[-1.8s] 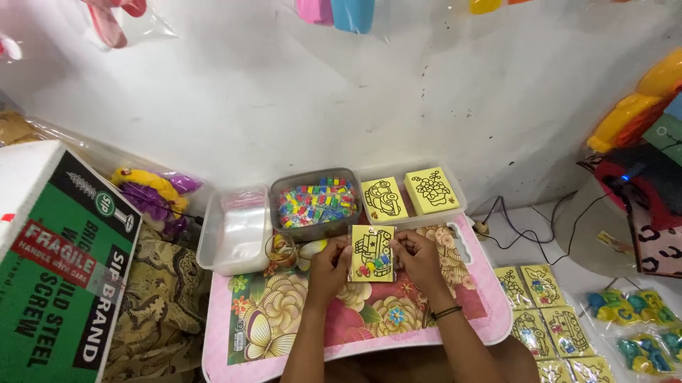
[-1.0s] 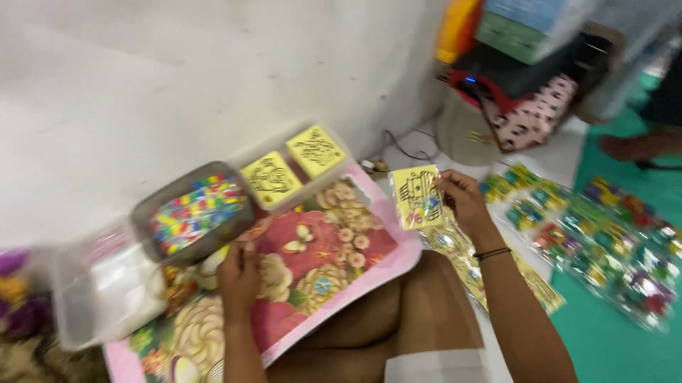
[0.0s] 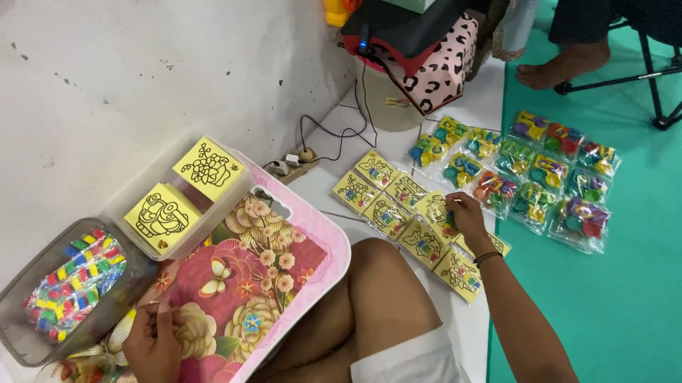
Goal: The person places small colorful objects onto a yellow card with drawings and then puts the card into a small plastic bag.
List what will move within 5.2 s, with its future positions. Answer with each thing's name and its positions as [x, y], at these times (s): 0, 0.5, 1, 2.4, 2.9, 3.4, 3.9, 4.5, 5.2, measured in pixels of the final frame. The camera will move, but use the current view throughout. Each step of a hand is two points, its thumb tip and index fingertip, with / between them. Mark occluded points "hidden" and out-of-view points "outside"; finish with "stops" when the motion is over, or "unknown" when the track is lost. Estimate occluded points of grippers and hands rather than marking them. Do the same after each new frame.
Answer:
bagged yellow card with ship drawing and colorful pieces: [439, 215] [425, 212] [428, 215] [423, 219] [422, 219] [429, 219] stops
left hand: [163, 308]/[170, 312] [166, 320]/[172, 326] [161, 322]/[166, 329] [166, 323]/[173, 329] [169, 320]/[175, 329] [169, 318]/[177, 327] [169, 318]/[176, 323] stops
right hand: [450, 203]/[445, 200] [437, 200]/[436, 202] [432, 220]/[433, 200] [418, 232]/[418, 207] [415, 242]/[416, 207] [407, 253]/[394, 234] [397, 252]/[390, 242] [387, 219]/[376, 204] [378, 223]/[371, 202]

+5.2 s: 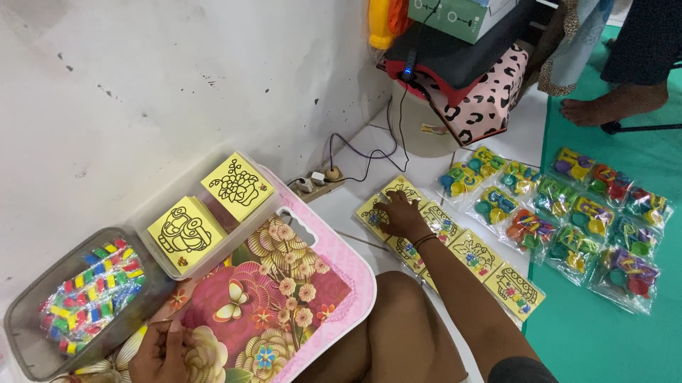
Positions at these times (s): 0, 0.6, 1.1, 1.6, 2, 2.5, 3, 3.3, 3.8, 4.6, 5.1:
left hand: [177, 329]/[185, 329] [178, 327]/[187, 325] [180, 321]/[187, 327] [178, 318]/[185, 324] [187, 322]/[195, 322] [186, 296]/[192, 277] [167, 309]/[166, 294] [131, 324]/[122, 316] [65, 292]/[87, 291] [62, 332]/[53, 335] outside
right hand: [383, 227]/[376, 206] [384, 236]/[372, 211] [414, 245]/[416, 213] [412, 262]/[403, 242] [412, 247]/[407, 226] [244, 290]/[246, 283] [209, 297]/[214, 287] [221, 293]/[222, 279] [203, 291]/[203, 280] [180, 294]/[181, 285] [181, 274]/[178, 269]

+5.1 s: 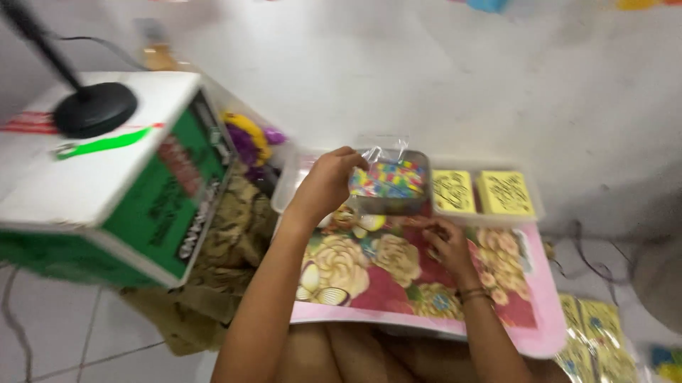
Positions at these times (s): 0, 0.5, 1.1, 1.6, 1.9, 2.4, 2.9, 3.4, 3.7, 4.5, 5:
small clear plastic bag: [379, 160] [433, 241] [419, 243] [426, 238] [425, 234] [422, 236] [423, 235] [423, 236] [419, 239] [425, 233] [424, 232]
left hand: [343, 176]/[367, 174] [389, 246]/[409, 248] [399, 241]/[403, 229] [408, 235]/[410, 243] [405, 235]/[404, 243] [399, 229]/[399, 239] [402, 231]/[401, 238] [393, 223]/[400, 237] [395, 222]/[396, 238] [404, 238]/[402, 235] [400, 234]/[397, 236]
right hand: [424, 229]/[421, 223] [445, 229]/[435, 228] [455, 229]/[451, 228] [448, 229]/[445, 229] [451, 228]/[445, 230] [451, 228]/[446, 231] [451, 230]/[441, 228] [459, 223]/[442, 223] stops

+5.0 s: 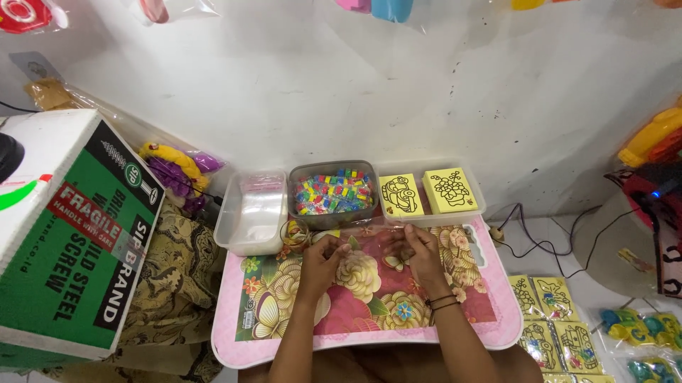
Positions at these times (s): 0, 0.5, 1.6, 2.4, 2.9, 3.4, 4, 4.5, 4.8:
yellow card with grape drawing: [450, 189] [450, 189] [450, 189] [450, 189] [450, 189] [450, 189] [451, 182] [455, 180] [435, 212]
right hand: [408, 226]/[392, 222] [412, 224]/[395, 222] [411, 231]/[394, 227] [441, 191]/[440, 179] [438, 196]/[446, 185] [437, 197]/[447, 184] [449, 191]/[454, 195] [459, 178]/[454, 175] [462, 217]/[453, 206]

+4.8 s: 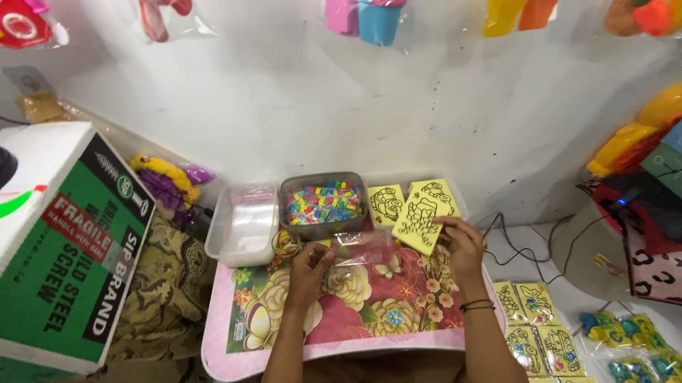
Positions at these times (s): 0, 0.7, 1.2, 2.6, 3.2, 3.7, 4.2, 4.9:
small clear plastic bag: [358, 250] [354, 252] [354, 248] [353, 251] [358, 259] [356, 259] [359, 259] [365, 263]
yellow card with grape drawing: [420, 221] [411, 244] [408, 247] [403, 254] [395, 260] [392, 262] [377, 258] [364, 262]
left hand: [334, 252]/[334, 256] [330, 254]/[329, 256] [332, 254]/[331, 256] [330, 254]/[331, 255] [338, 259]/[350, 266] [331, 255]/[344, 257] [334, 255]/[346, 260] [345, 272]/[344, 266]
right hand: [447, 227]/[438, 217] [421, 246]/[429, 228] [417, 247]/[424, 231] [411, 250]/[417, 230] [409, 247]/[405, 238] [393, 262]/[401, 238] [397, 254]/[398, 243] [399, 254]/[396, 240]

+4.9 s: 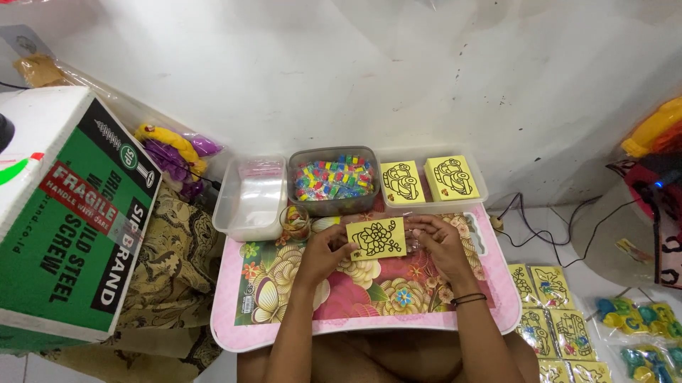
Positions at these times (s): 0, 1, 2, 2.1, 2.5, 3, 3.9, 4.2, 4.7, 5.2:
left hand: [356, 247]/[355, 240] [356, 239]/[357, 235] [356, 239]/[358, 238] [355, 238]/[357, 237] [353, 239]/[358, 235] [353, 239]/[357, 232] [347, 237]/[354, 228] [347, 237]/[356, 230] [342, 232]/[350, 227] [347, 229]/[351, 244]
right hand: [413, 232]/[410, 217] [403, 241]/[407, 231] [404, 240]/[401, 231] [405, 240]/[401, 230] [405, 241]/[400, 233] [405, 241]/[400, 232] [410, 234]/[402, 224] [410, 237]/[403, 225] [416, 229]/[412, 213] [407, 235]/[399, 224]

